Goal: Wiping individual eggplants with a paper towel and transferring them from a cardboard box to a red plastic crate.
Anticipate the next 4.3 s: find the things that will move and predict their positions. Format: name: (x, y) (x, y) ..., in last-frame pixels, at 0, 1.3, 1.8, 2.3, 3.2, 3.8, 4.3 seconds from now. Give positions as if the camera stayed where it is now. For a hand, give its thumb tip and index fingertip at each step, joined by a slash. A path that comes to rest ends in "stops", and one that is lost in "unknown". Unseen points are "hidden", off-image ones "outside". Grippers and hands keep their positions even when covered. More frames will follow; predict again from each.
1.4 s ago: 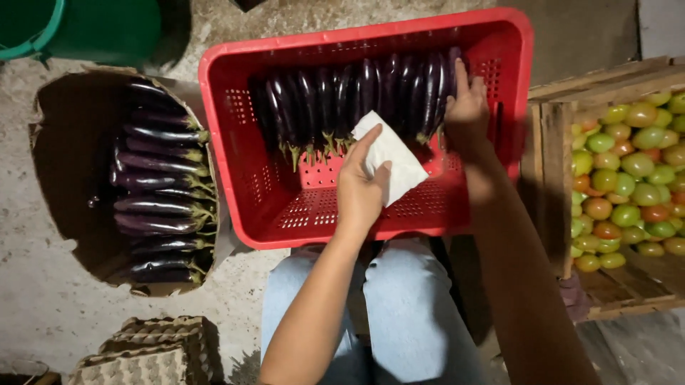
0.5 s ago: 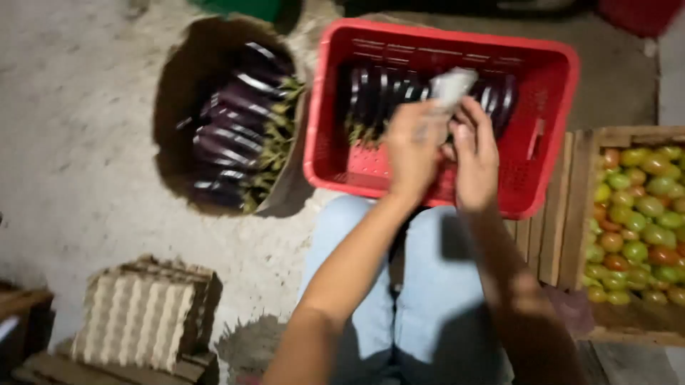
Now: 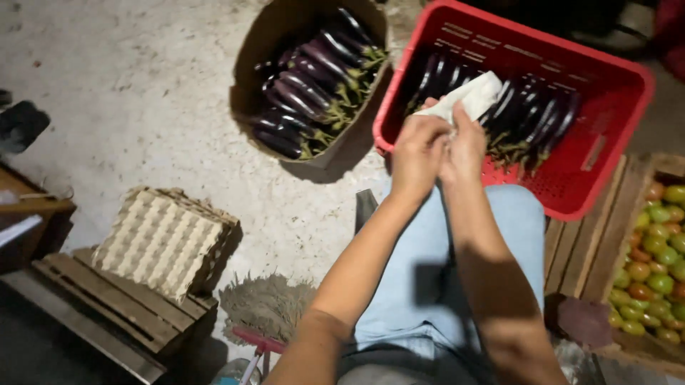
white paper towel: (469, 99) (361, 107) (344, 114) (345, 120) (346, 122) (399, 72) (581, 150)
slender dark curved eggplant: hidden hidden hidden hidden (273, 44) (356, 72) (522, 166)
left hand: (443, 136)/(452, 128) (290, 117)/(288, 114) (270, 70)/(261, 69) (274, 65)/(264, 64) (268, 53)/(261, 51) (333, 114)/(325, 106) (484, 208)/(488, 172)
right hand: (456, 98)/(453, 99) (356, 104)/(361, 100) (345, 103)/(353, 96) (349, 109)/(357, 104) (344, 117)/(346, 108) (408, 56)/(398, 54) (597, 135)/(598, 87)

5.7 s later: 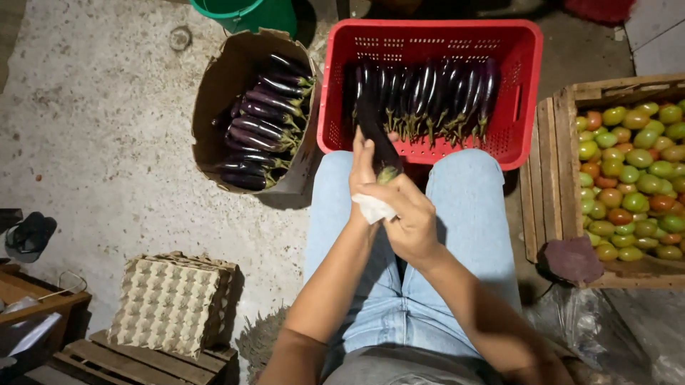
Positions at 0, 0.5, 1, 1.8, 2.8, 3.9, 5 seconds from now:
white paper towel: (374, 207) (381, 217) (403, 177) (421, 179) (452, 132) (420, 109) (380, 219)
slender dark curved eggplant: (376, 137) (367, 130) (393, 145) (388, 150) (397, 162) (403, 163) (393, 176)
left hand: (371, 146)/(365, 126) (362, 147)/(346, 122) (384, 162)/(377, 125) (377, 162)/(381, 141) (387, 168)/(393, 147) (390, 174)/(398, 149) (380, 177)/(397, 170)
right hand: (384, 195)/(366, 186) (382, 203)/(370, 192) (397, 171)/(393, 162) (415, 161)/(420, 154) (454, 133)/(450, 122) (426, 117)/(416, 104) (397, 202)/(391, 199)

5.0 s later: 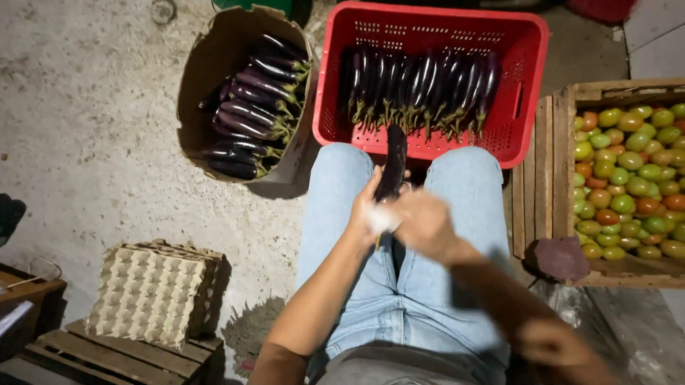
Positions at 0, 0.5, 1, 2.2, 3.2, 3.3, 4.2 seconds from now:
white paper towel: (380, 218) (380, 173) (385, 206) (373, 180) (392, 162) (402, 143) (386, 177)
right hand: (399, 201)/(393, 198) (389, 176)/(380, 165) (398, 192)/(394, 191) (383, 179)/(376, 168) (399, 164)/(392, 152) (406, 144)/(402, 132) (393, 174)/(388, 164)

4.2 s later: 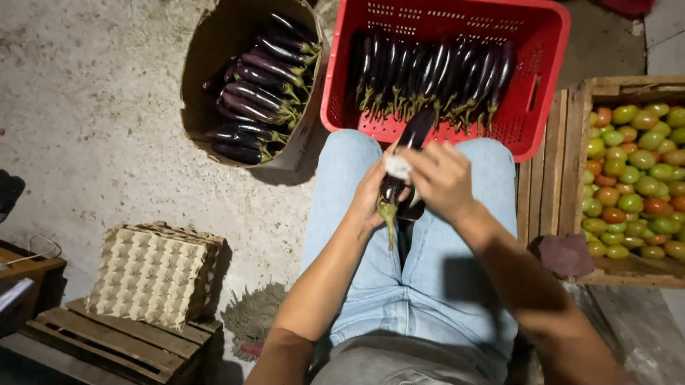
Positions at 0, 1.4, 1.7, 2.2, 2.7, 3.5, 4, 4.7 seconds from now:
white paper towel: (398, 166) (442, 119) (379, 205) (427, 115) (430, 145) (413, 172) (415, 170) (424, 171)
slender dark curved eggplant: (407, 152) (403, 157) (405, 157) (404, 160) (407, 155) (402, 150) (431, 156) (438, 149)
left hand: (390, 152)/(406, 141) (388, 152)/(403, 131) (388, 155)/(404, 133) (388, 154)/(408, 141) (392, 156)/(403, 158) (389, 151)/(394, 147) (416, 166)/(408, 148) (437, 185)/(438, 174)
right hand: (406, 163)/(400, 153) (450, 118)/(448, 112) (386, 205)/(382, 200) (436, 106)/(433, 106) (433, 124)/(429, 113) (419, 143)/(412, 132) (440, 128)/(419, 134) (441, 127)/(429, 126)

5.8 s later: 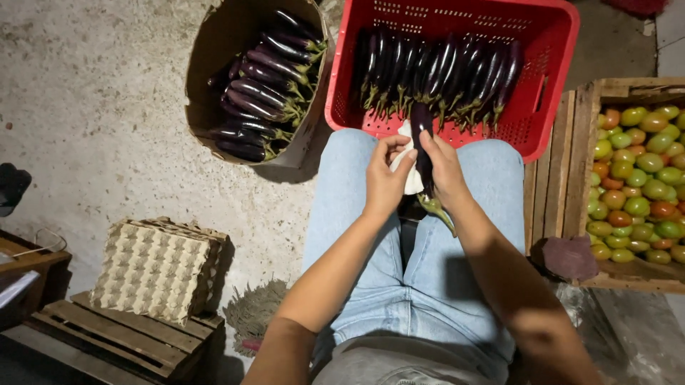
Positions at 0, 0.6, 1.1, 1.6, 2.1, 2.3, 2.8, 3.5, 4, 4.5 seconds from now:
white paper towel: (407, 158) (394, 115) (336, 30) (336, 41) (335, 39) (335, 38) (353, 27) (319, 45) (316, 67) (330, 70)
slender dark curved eggplant: (424, 148) (443, 141) (431, 88) (379, 63) (369, 59) (371, 63) (366, 56) (357, 44) stops
left hand: (415, 151)/(406, 138) (388, 117)/(394, 110) (335, 28)/(337, 27) (334, 42)/(325, 39) (332, 41)/(323, 31) (335, 41)/(324, 31) (356, 34)/(344, 11) (284, 72)/(285, 72) (280, 97)/(280, 99) (288, 100)/(292, 101)
right hand: (424, 130)/(412, 142) (460, 114)/(436, 123) (437, 55)/(432, 61) (377, 52)/(385, 30) (366, 54)/(367, 35) (370, 57)/(371, 39) (360, 20)/(356, 23) (324, 34)/(322, 39) (314, 57)/(318, 59) (331, 67)/(336, 61)

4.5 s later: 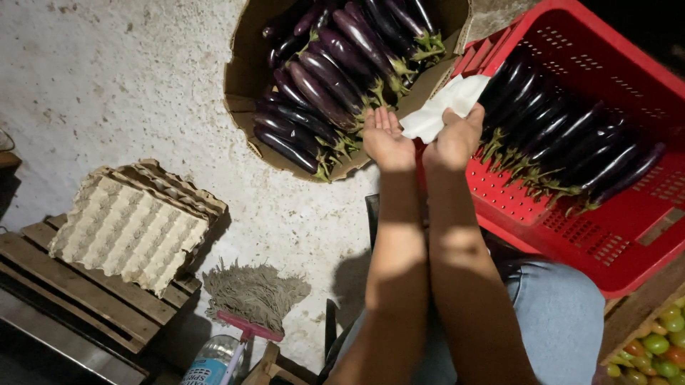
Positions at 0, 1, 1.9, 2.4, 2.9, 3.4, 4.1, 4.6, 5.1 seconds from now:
white paper towel: (444, 106) (453, 100) (440, 96) (442, 94) (429, 103) (439, 104) outside outside outside
plump purple eggplant: (345, 57) (345, 57) (345, 57) (345, 57) (345, 55) (346, 65) (658, 152) outside outside
left hand: (368, 117)/(369, 112) (371, 107)/(369, 109) (384, 92)/(364, 93) (373, 88)/(362, 91) (358, 73)/(359, 76) (354, 87)/(352, 89) (620, 193)/(636, 151) outside outside
right hand: (447, 104)/(457, 97) (461, 99)/(454, 97) (447, 95)/(442, 93) (454, 90)/(441, 92) (440, 100)/(441, 88) (449, 96)/(446, 90) outside outside outside

